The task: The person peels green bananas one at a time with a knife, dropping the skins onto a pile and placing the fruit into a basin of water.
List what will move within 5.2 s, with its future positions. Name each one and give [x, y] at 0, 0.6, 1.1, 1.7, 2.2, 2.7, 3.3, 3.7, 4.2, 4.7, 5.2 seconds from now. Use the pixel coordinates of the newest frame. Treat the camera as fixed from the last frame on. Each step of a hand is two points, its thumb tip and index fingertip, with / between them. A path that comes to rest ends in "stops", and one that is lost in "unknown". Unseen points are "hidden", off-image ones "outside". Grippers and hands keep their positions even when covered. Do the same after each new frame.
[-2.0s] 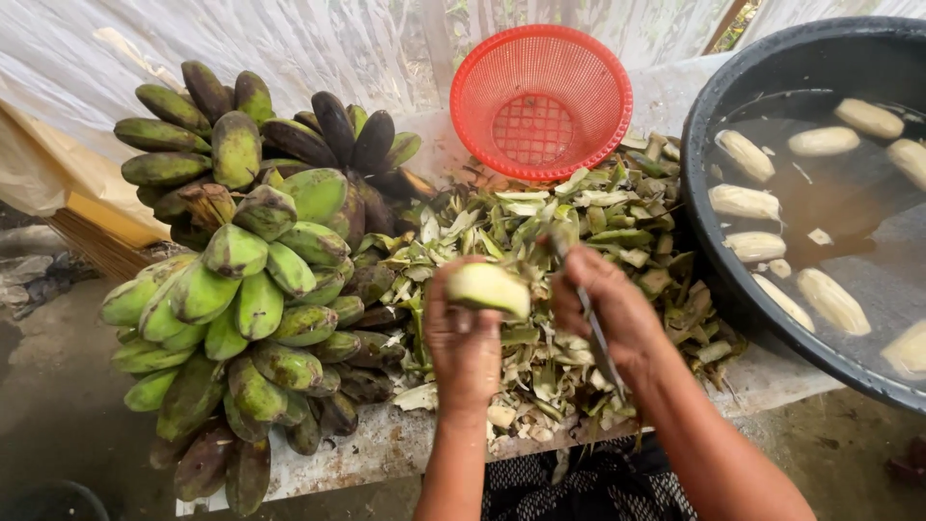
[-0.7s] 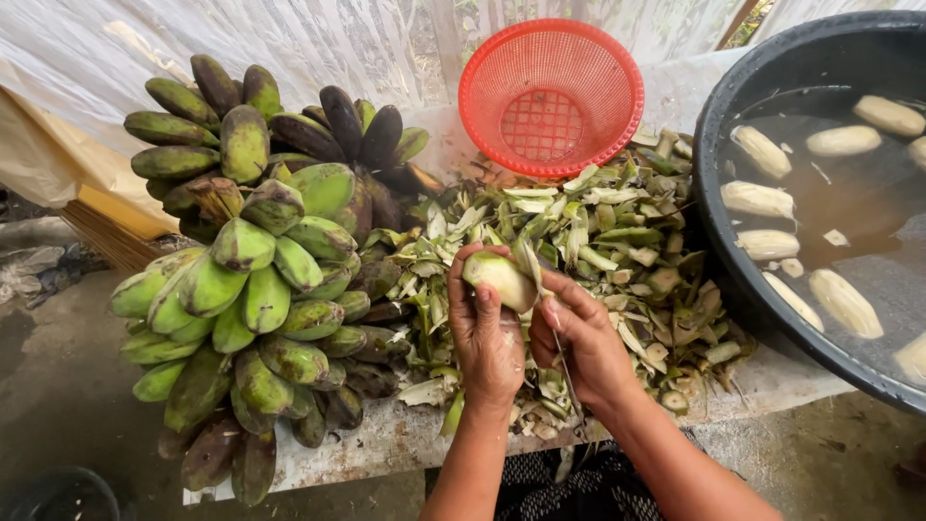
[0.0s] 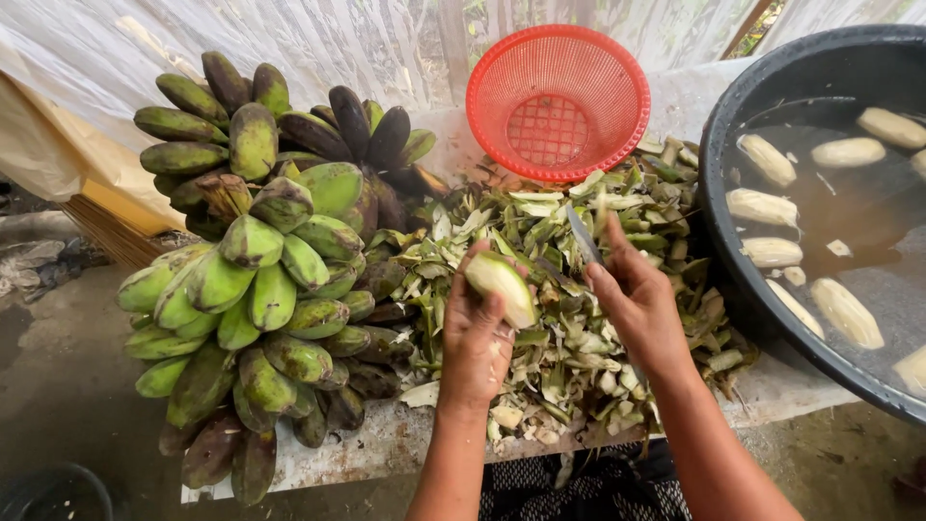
partly peeled green banana: [501, 288] [525, 293] [486, 282] [500, 260] [501, 265] [507, 272] [516, 274] [515, 276] [490, 278] [519, 260] [500, 263]
steel kitchen knife: [603, 282] [576, 313] [623, 296] [555, 314] [562, 311] [580, 288] [569, 311] [584, 320] [602, 304] [561, 296] [601, 285]
left hand: [497, 293]/[488, 243] [538, 316]/[524, 262] [478, 297]/[469, 248] [484, 268]/[482, 237] [490, 273]/[482, 245] [488, 280]/[480, 236] [507, 288]/[492, 244] [506, 296]/[488, 248] [477, 291]/[467, 249] [513, 282]/[502, 240] [485, 279]/[483, 239]
right hand: [590, 274]/[613, 225] [554, 317]/[539, 286] [623, 251]/[591, 234] [534, 332]/[539, 255] [542, 327]/[539, 269] [577, 289]/[573, 252] [555, 318]/[556, 266] [586, 284]/[545, 263] [601, 256]/[595, 288] [545, 302]/[538, 245] [598, 243]/[588, 252]

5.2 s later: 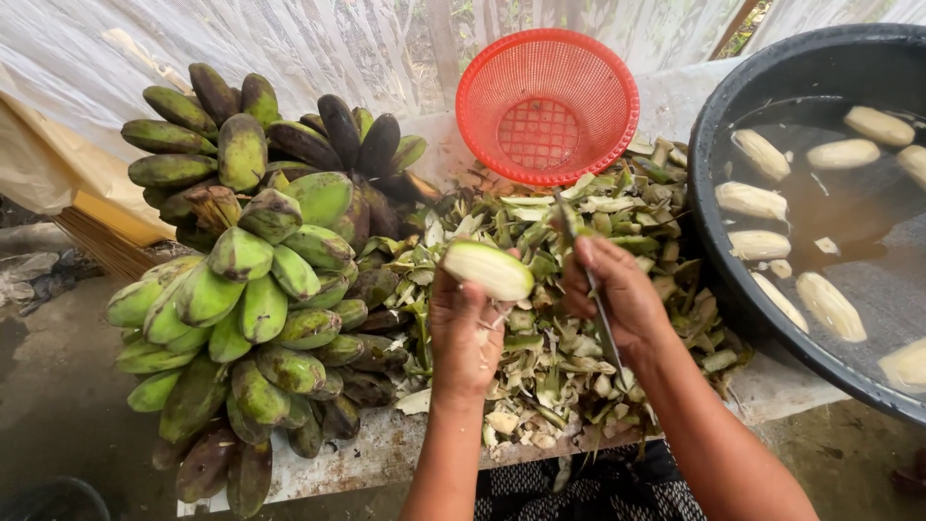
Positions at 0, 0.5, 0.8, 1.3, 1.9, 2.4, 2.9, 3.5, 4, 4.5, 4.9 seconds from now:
partly peeled green banana: [489, 271] [495, 258] [493, 261] [509, 266] [498, 272] [507, 270] [505, 299] [520, 293] [509, 301] [498, 268] [501, 275]
steel kitchen knife: [592, 289] [550, 304] [549, 306] [594, 302] [550, 308] [565, 317] [594, 287] [561, 313] [607, 299] [562, 323] [558, 317]
left hand: [474, 287]/[471, 247] [475, 260]/[475, 240] [475, 263]/[475, 246] [494, 279]/[487, 235] [498, 287]/[483, 243] [513, 289]/[492, 241] [499, 313]/[503, 260] [533, 314]/[516, 259] [508, 321]/[490, 268] [475, 276]/[482, 238] [481, 274]/[489, 252]
right hand: [588, 247]/[578, 257] [530, 329]/[537, 244] [533, 329]/[533, 252] [582, 269]/[563, 236] [540, 309]/[526, 279] [557, 283]/[558, 301] [584, 252]/[574, 213] [551, 317]/[533, 289] [599, 253]/[580, 228] [546, 351]/[545, 265] [541, 341]/[534, 266]

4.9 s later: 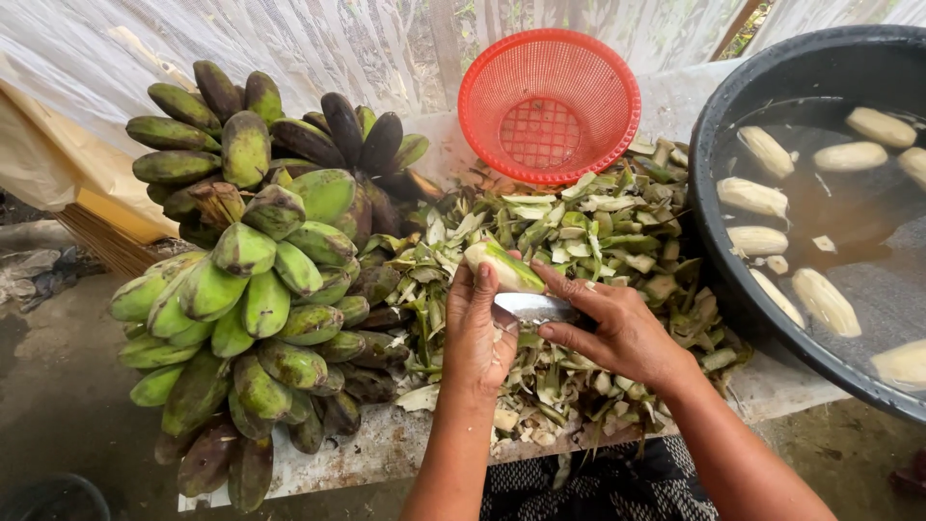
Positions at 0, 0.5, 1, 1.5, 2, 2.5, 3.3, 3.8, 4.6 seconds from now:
partly peeled green banana: [502, 269] [510, 269] [496, 260] [500, 265] [515, 272] [498, 270] [511, 274] [512, 277] [518, 282]
steel kitchen knife: [558, 311] [570, 305] [568, 293] [556, 305] [577, 316] [545, 315] [544, 314] [549, 309] [554, 305]
left hand: [482, 269]/[490, 247] [497, 271]/[500, 246] [476, 267]/[476, 225] [490, 278]/[481, 234] [513, 289]/[497, 244] [490, 284]/[483, 238] [507, 293]/[494, 245] [512, 295]/[502, 250] [509, 289]/[514, 249]
right hand: [541, 336]/[534, 260] [555, 303]/[546, 265] [558, 295]/[575, 218] [539, 311]/[530, 263] [576, 277]/[548, 263] [538, 324]/[530, 273] [533, 322]/[524, 282] [538, 314]/[524, 290] [554, 305]/[535, 274]

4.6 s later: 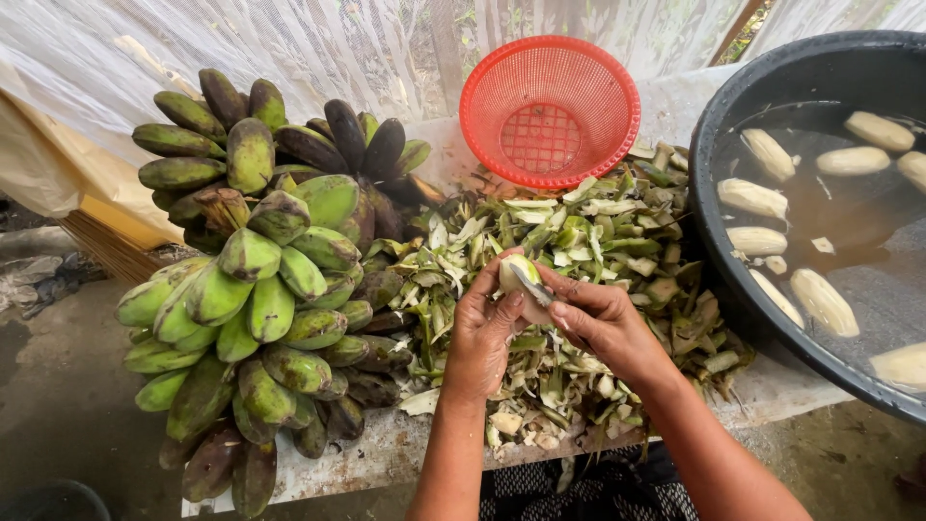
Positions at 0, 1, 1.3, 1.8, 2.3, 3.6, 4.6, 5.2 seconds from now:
partly peeled green banana: [522, 287] [526, 292] [525, 292] [513, 283] [512, 270] [509, 280] [517, 282] [524, 293]
steel kitchen knife: [558, 310] [567, 316] [570, 314] [609, 294] [569, 320] [595, 301] [567, 345] [570, 336]
left hand: [514, 293]/[519, 254] [546, 307]/[528, 260] [543, 306]/[525, 261] [516, 301]/[506, 257] [500, 279]/[490, 228] [492, 280]/[485, 236] [497, 275]/[504, 235] [504, 286]/[515, 246]
right hand: [558, 310]/[539, 279] [559, 326]/[538, 265] [557, 319]/[535, 268] [591, 261]/[577, 237] [558, 338]/[546, 271] [581, 297]/[593, 247] [552, 368]/[545, 288] [561, 355]/[542, 290]

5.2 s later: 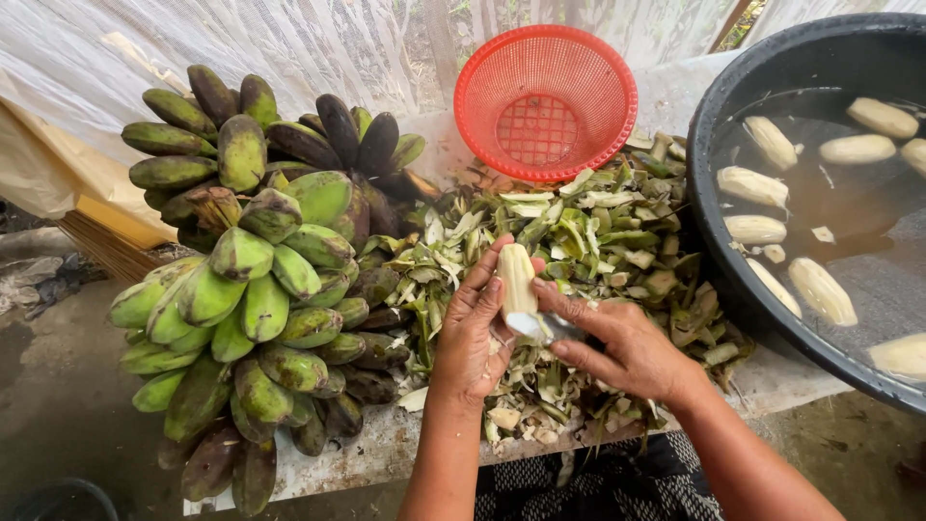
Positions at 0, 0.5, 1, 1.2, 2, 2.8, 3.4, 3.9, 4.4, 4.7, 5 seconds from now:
partly peeled green banana: [518, 287] [514, 300] [515, 296] [518, 301] [513, 309] [471, 261] [504, 257] stops
steel kitchen knife: [566, 330] [562, 307] [580, 303] [571, 308] [581, 324] [618, 319] [571, 249] [571, 269] [555, 297] [570, 255] [540, 302]
left hand: [498, 280]/[508, 239] [494, 286]/[512, 257] [503, 287]/[514, 251] [512, 297]/[521, 261] [522, 311]/[519, 281] [442, 239]/[476, 213] [476, 223]/[511, 206] [465, 224]/[502, 208] [469, 228]/[496, 210] [479, 233]/[508, 214] [479, 230]/[508, 212]
right hand: [556, 348]/[536, 283] [557, 315]/[533, 270] [573, 305]/[557, 256] [558, 325]/[544, 264] [561, 315]/[537, 279] [619, 260]/[560, 254] [552, 248]/[568, 244] [549, 269]/[550, 272] [529, 303]/[544, 297] [551, 252]/[562, 245] [520, 310]/[533, 298]

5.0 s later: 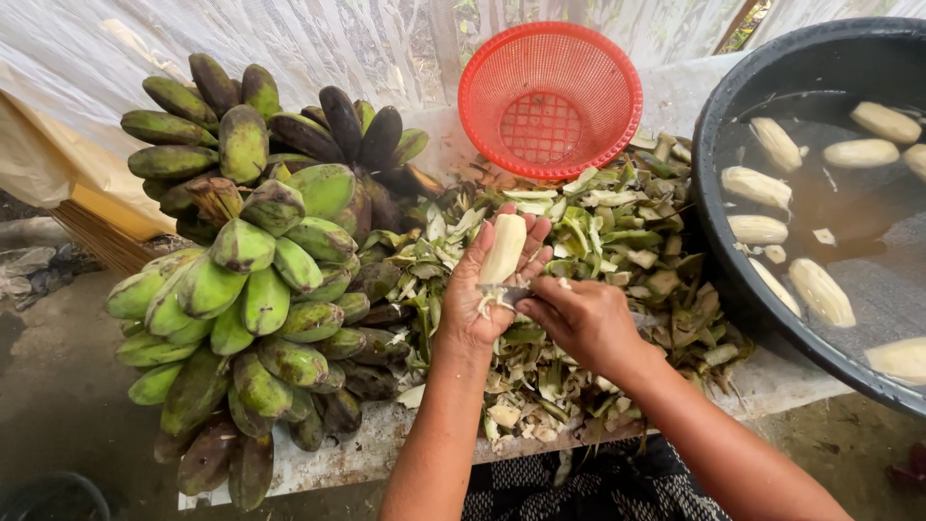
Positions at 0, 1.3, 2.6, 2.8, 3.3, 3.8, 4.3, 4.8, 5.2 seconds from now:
partly peeled green banana: [503, 250] [515, 257] [513, 258] [519, 265] [524, 266] [526, 262] [520, 258] [513, 258] [513, 263]
steel kitchen knife: [544, 298] [560, 297] [560, 298] [584, 257] [588, 252] [587, 254] [567, 313] [575, 288] [580, 301]
left hand: [484, 225]/[513, 207] [483, 236]/[519, 220] [498, 238]/[513, 211] [502, 239]/[519, 214] [514, 239]/[526, 216] [511, 243]/[524, 212] [508, 241]/[513, 213] [495, 233]/[503, 219] [497, 241]/[498, 231]
right hand: [524, 307]/[536, 295] [539, 296]/[544, 292] [543, 301]/[554, 294] [566, 256]/[578, 248] [572, 253]/[586, 250] [570, 258]/[582, 251] [543, 321]/[545, 308] [556, 293]/[565, 276] [551, 305]/[561, 293]

